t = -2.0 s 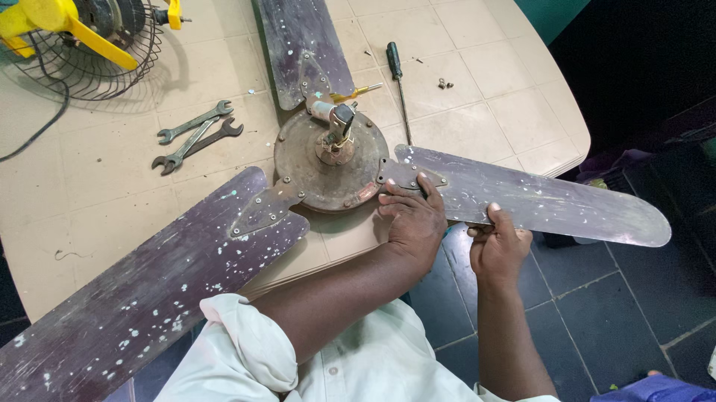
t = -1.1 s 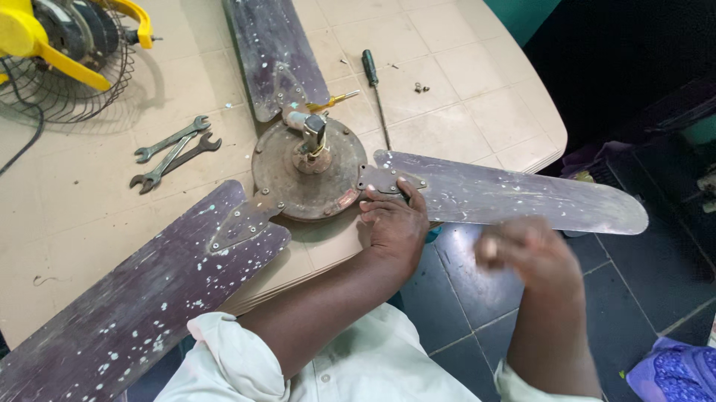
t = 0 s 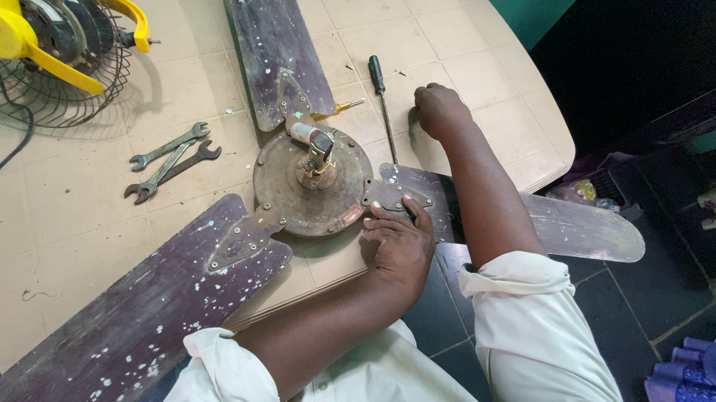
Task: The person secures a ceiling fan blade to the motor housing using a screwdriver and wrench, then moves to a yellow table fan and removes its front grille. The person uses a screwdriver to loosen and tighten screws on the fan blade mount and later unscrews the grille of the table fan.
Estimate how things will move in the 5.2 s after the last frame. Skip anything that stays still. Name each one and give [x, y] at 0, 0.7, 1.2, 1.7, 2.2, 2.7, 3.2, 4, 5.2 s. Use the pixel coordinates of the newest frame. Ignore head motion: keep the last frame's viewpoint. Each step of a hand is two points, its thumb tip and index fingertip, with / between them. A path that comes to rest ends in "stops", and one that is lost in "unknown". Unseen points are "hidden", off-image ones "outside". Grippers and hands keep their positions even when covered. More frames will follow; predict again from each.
detached purple ceiling fan blade: [530, 221] [542, 226] [535, 227] [488, 215] [518, 204] [532, 158] [458, 158] [452, 157] [452, 157]
small metal screw: [428, 120] [428, 120] [434, 126] hidden hidden hidden hidden [296, 290] [223, 261]
left hand: [398, 224]/[402, 197] [399, 224]/[401, 197] [399, 228]/[403, 197] [399, 224]/[401, 196] [409, 224]/[413, 191] [433, 268]/[430, 236] [402, 275]/[403, 257] [357, 218]/[355, 215] [354, 208]/[349, 213]
right hand: [427, 110]/[420, 105] [455, 115]/[448, 109] [438, 121]/[441, 119] [449, 109]/[453, 112] [520, 257]/[509, 253] [515, 223]/[511, 216] [457, 179]/[454, 179] [370, 215]/[366, 214] [372, 187]/[373, 184]

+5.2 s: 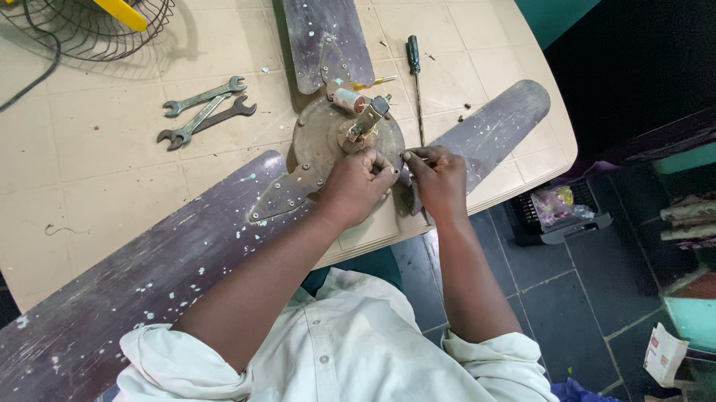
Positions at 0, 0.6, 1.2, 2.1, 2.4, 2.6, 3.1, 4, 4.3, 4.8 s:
right hand: [408, 156]/[408, 154] [408, 160]/[406, 152] [414, 158]/[413, 150] [406, 168]/[404, 166] [404, 172]/[401, 172] [407, 173]/[404, 175] [403, 172]/[404, 170] [398, 175]/[401, 172] [401, 174]/[401, 172] [404, 171]/[402, 171]

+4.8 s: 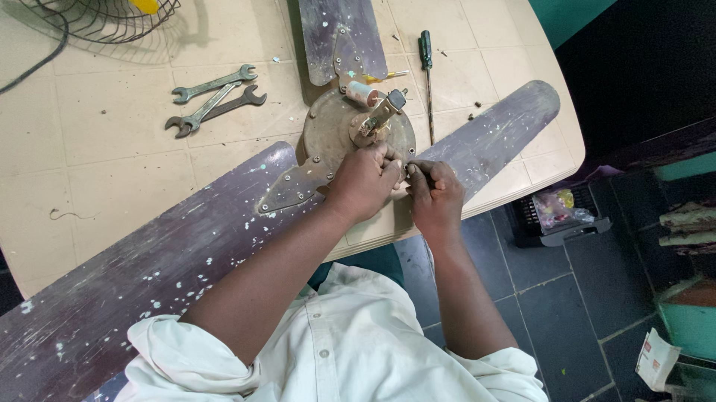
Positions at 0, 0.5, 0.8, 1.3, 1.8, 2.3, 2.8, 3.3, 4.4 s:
dark green-handled screwdriver: [428, 79] [428, 79] [428, 79] [428, 79] [428, 79] [428, 79] [434, 83] [460, 48] [372, 182]
left hand: [398, 165]/[399, 166] [396, 167]/[399, 164] [399, 165]/[399, 167] [398, 166]/[400, 163] [399, 164]/[400, 167] [408, 172]/[404, 168] [425, 243]/[417, 235] [416, 251]/[406, 239] [395, 193]/[405, 189]
right hand: [413, 167]/[411, 167] [425, 158]/[421, 149] [422, 163]/[416, 150] [431, 155]/[429, 149] [470, 119]/[468, 113] [503, 137]/[502, 128] [437, 130]/[443, 131] [445, 96]/[445, 100] [492, 176]/[499, 176]

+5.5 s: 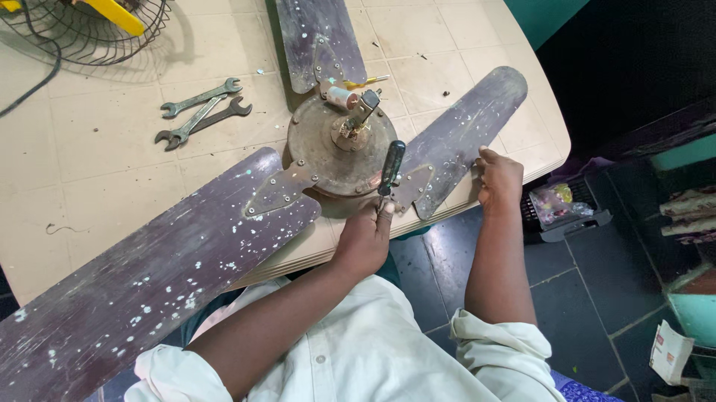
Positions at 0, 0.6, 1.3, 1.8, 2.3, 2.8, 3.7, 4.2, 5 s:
detached purple ceiling fan blade: [462, 137] [459, 130] [459, 130] [457, 134] [461, 143] [480, 176] [515, 206] [512, 214] [512, 213]
dark green-handled screwdriver: [386, 188] [388, 182] [382, 181] [375, 182] [400, 188] [380, 175] [424, 220] [416, 207] [414, 205]
left hand: [391, 206]/[395, 209] [392, 203]/[392, 206] [387, 202]/[388, 208] [384, 201]/[386, 202] [405, 211]/[397, 206] [392, 201]/[398, 202] [418, 236]/[424, 214] [429, 211]/[435, 194] [432, 208]/[439, 189]
right hand: [483, 152]/[480, 152] [455, 112]/[464, 103] [388, 111]/[388, 107] [474, 132]/[478, 136] [465, 144]/[467, 144] [526, 188]/[510, 192] [506, 207]/[490, 208] [498, 214]/[479, 216] [497, 214]/[476, 218]

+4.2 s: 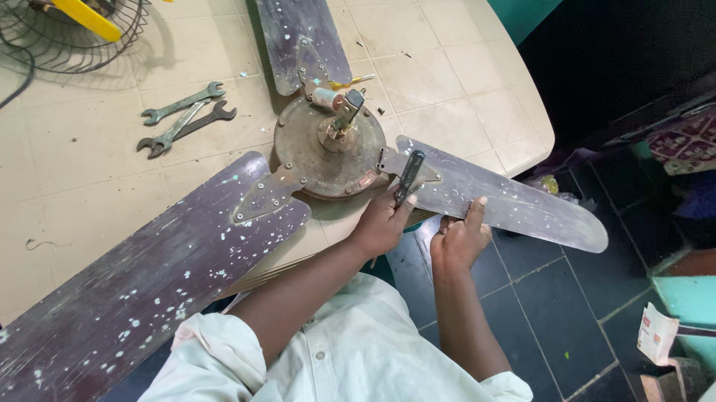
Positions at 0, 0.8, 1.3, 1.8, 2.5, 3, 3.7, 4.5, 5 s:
detached purple ceiling fan blade: [498, 199] [497, 197] [485, 191] [514, 204] [514, 208] [504, 200] [529, 155] [567, 193] [558, 191]
dark green-handled screwdriver: [402, 194] [400, 194] [395, 194] [395, 195] [389, 195] [387, 195] [375, 165] [375, 174] [379, 144]
left hand: [415, 198]/[421, 182] [418, 195]/[425, 176] [414, 191]/[419, 172] [415, 197]/[423, 183] [409, 196]/[414, 182] [409, 199]/[418, 184] [412, 185]/[418, 182] [389, 182]/[377, 185] [367, 161]/[369, 116]
right hand: [485, 200]/[466, 203] [483, 199]/[463, 205] [430, 243]/[434, 257] [425, 148]/[422, 152] [394, 139]/[400, 138] [408, 128]/[413, 125] [438, 71]/[444, 70] [437, 96]/[446, 96] [434, 101]/[444, 100]

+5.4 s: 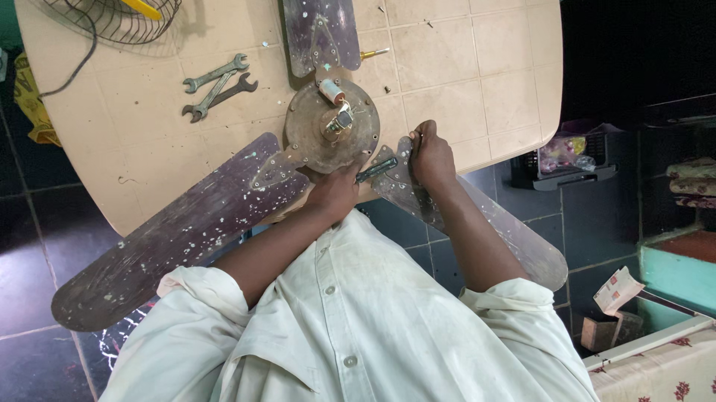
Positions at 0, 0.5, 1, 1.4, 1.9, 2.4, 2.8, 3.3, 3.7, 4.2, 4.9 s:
detached purple ceiling fan blade: [474, 217] [471, 208] [479, 200] [476, 192] [468, 190] [472, 193] [471, 189] [480, 190] [480, 190] [483, 190] [486, 189]
dark green-handled screwdriver: [367, 174] [375, 198] [393, 202] [405, 191] [405, 182] hidden hidden hidden hidden hidden hidden
left hand: [357, 184]/[364, 149] [354, 204]/[370, 178] [360, 206]/[377, 180] [373, 195]/[383, 167] [377, 180]/[385, 154] [380, 186]/[383, 174] [380, 187]/[381, 183] stops
right hand: [414, 132]/[423, 130] [407, 126]/[415, 122] [400, 123]/[409, 121] [395, 120]/[404, 119] [393, 121]/[403, 119] [372, 155]/[372, 151] [362, 159]/[365, 156] [366, 157]/[365, 156] [364, 158]/[367, 154] [371, 159]/[367, 156] [363, 160]/[367, 154]

